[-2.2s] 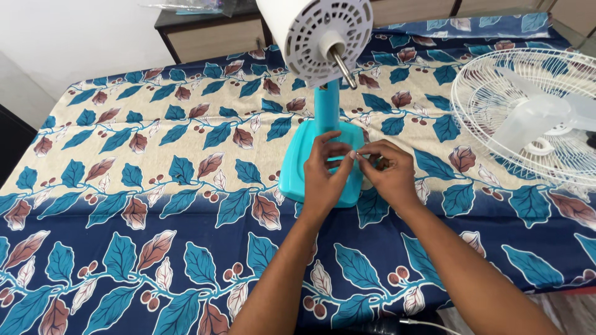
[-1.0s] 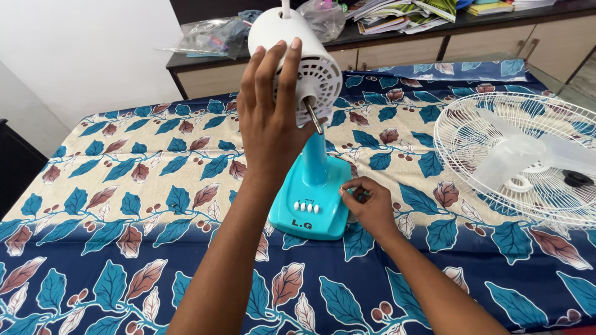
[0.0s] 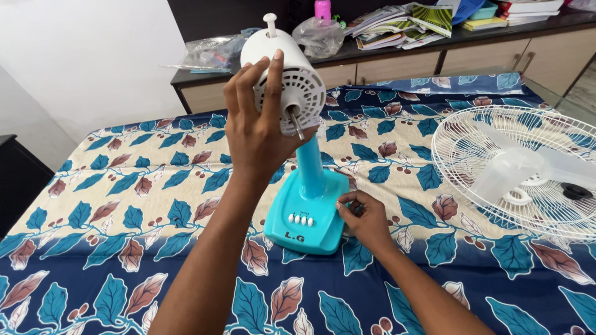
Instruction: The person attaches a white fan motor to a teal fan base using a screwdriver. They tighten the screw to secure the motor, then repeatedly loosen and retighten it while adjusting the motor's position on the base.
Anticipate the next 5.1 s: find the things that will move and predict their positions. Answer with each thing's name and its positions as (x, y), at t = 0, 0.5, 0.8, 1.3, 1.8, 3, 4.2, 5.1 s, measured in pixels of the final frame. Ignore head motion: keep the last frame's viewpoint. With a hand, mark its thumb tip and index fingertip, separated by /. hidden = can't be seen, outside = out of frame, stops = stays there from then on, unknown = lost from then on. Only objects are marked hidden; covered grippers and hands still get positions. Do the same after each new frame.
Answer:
white fan motor head: (284, 80) (272, 77) (275, 78) (271, 78) (277, 80) (265, 78) (283, 77) (284, 82)
small metal screw: (338, 203) (338, 204) (338, 202) (338, 204) (336, 205) (334, 190) (310, 107) (311, 107)
left hand: (314, 119)/(281, 56) (313, 117)/(264, 56) (315, 119)/(269, 58) (312, 117)/(258, 61) (319, 124)/(270, 64) (306, 121)/(252, 57) (315, 118)/(285, 68) (311, 163)/(271, 137)
right hand: (337, 208)/(338, 203) (338, 208)/(339, 202) (339, 208)/(338, 202) (339, 209)/(338, 203) (337, 210)/(337, 204) (336, 195)/(336, 189) (314, 114)/(317, 103) (317, 115)/(317, 102)

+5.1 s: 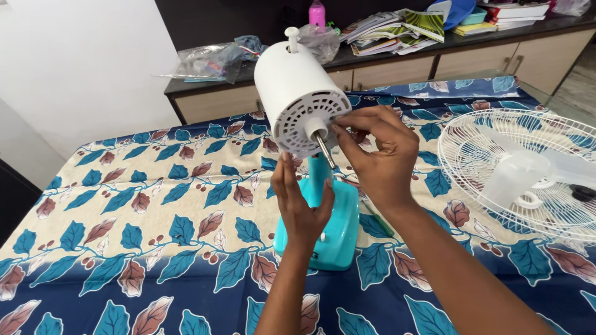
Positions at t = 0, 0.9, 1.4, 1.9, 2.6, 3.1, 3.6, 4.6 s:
small metal screw: (331, 123) (343, 117) (341, 123) (338, 123) (332, 118) stops
left hand: (326, 179)/(285, 153) (334, 156)/(266, 140) (337, 137)/(294, 87) (328, 132)/(284, 90) (335, 133)/(278, 90) (333, 134)/(285, 90) (328, 139)/(288, 91) (323, 142)/(289, 94)
right hand: (336, 130)/(338, 117) (344, 126)/(348, 116) (343, 131)/(346, 118) (341, 131)/(345, 119) (334, 127)/(339, 116) (331, 124)/(337, 117) stops

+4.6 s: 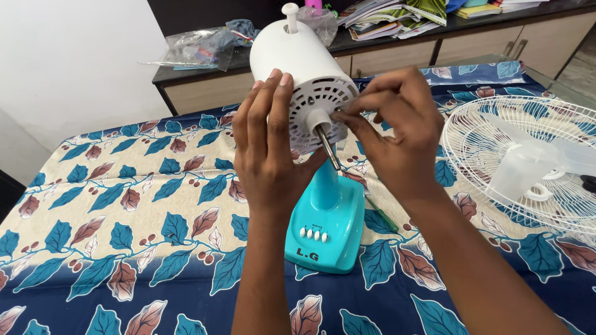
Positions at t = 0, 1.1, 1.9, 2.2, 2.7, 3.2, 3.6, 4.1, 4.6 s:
small metal screw: (336, 112) (336, 113) (340, 113) (344, 112) (347, 111) (349, 111) (342, 119) (341, 113) (341, 114)
left hand: (326, 139)/(287, 83) (328, 138)/(292, 83) (329, 141)/(292, 83) (328, 139)/(293, 83) (330, 136)/(294, 84) (325, 136)/(291, 82) (333, 127)/(283, 79) (329, 129)/(287, 85) (329, 134)/(291, 86)
right hand: (335, 117)/(351, 102) (340, 116)/(344, 109) (340, 118)/(349, 110) (339, 116)/(350, 105) (341, 114)/(356, 108) (343, 116)/(359, 109) (339, 124)/(353, 118) (337, 121)/(350, 112) (337, 118)/(349, 111)

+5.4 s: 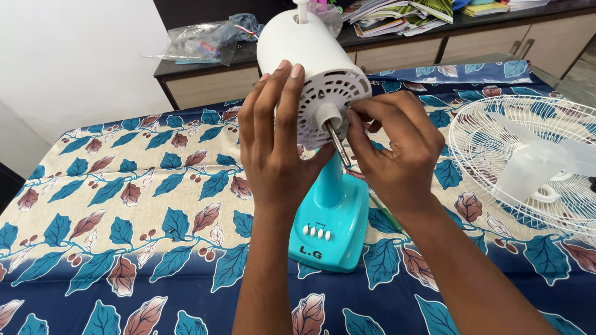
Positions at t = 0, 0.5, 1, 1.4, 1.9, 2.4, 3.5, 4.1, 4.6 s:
left hand: (332, 137)/(298, 74) (334, 132)/(297, 80) (332, 135)/(298, 77) (336, 140)/(298, 77) (338, 128)/(301, 80) (330, 129)/(299, 76) (336, 123)/(304, 69) unknown
right hand: (349, 113)/(356, 105) (352, 110)/(359, 105) (348, 111)/(354, 102) (346, 110)/(353, 57) (349, 109)/(350, 62) (351, 106)/(360, 98) stops

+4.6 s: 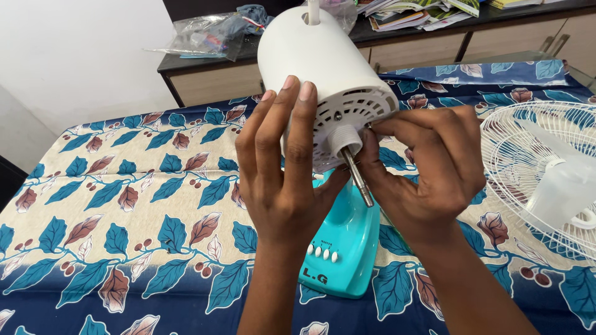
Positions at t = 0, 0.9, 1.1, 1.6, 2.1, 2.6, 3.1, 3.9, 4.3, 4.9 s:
white fan motor head: (327, 86) (326, 85) (327, 84) (326, 85) (325, 85) (322, 85) (323, 84) (323, 97) stops
small metal screw: (368, 126) (368, 126) (377, 123) (367, 125) (367, 126) (363, 126) (381, 135) hidden hidden hidden
left hand: (357, 144)/(310, 92) (357, 144)/(308, 92) (357, 147)/(307, 93) (353, 149)/(305, 90) (346, 146)/(304, 92) (342, 143)/(300, 90) (348, 148)/(300, 94) (342, 187)/(266, 133) (319, 226)/(269, 180) (311, 208)/(248, 141)
right hand: (362, 125)/(381, 123) (365, 128)/(383, 123) (374, 125)/(389, 119) (362, 129)/(380, 123) (356, 130)/(388, 122) (357, 131)/(377, 122) (374, 134)/(396, 130) outside/(352, 324) outside/(381, 332) (398, 325)/(385, 307)

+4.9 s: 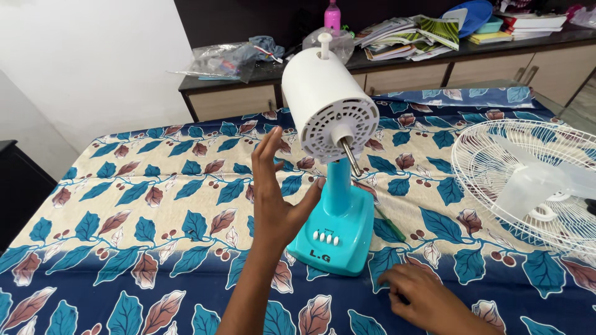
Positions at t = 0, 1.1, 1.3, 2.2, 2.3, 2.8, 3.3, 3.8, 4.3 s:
green-handled screwdriver: (388, 221) (395, 221) (412, 204) (382, 148) (382, 148) (365, 145) (370, 147) (366, 142) (363, 143)
left hand: (322, 183)/(279, 132) (345, 54)/(335, 46) (341, 57)/(333, 53) (339, 58)/(331, 57) (339, 59)/(330, 57) (337, 63)/(329, 58) (336, 64)/(321, 54) (335, 63)/(317, 54) (332, 39)/(332, 65)
right hand: (391, 298)/(381, 283) (398, 230)/(407, 229) (419, 212)/(422, 204) (379, 154)/(383, 140) (378, 153)/(383, 139) (366, 156)/(379, 145) (369, 154)/(383, 146) (393, 150)/(390, 133) (382, 157)/(381, 146)

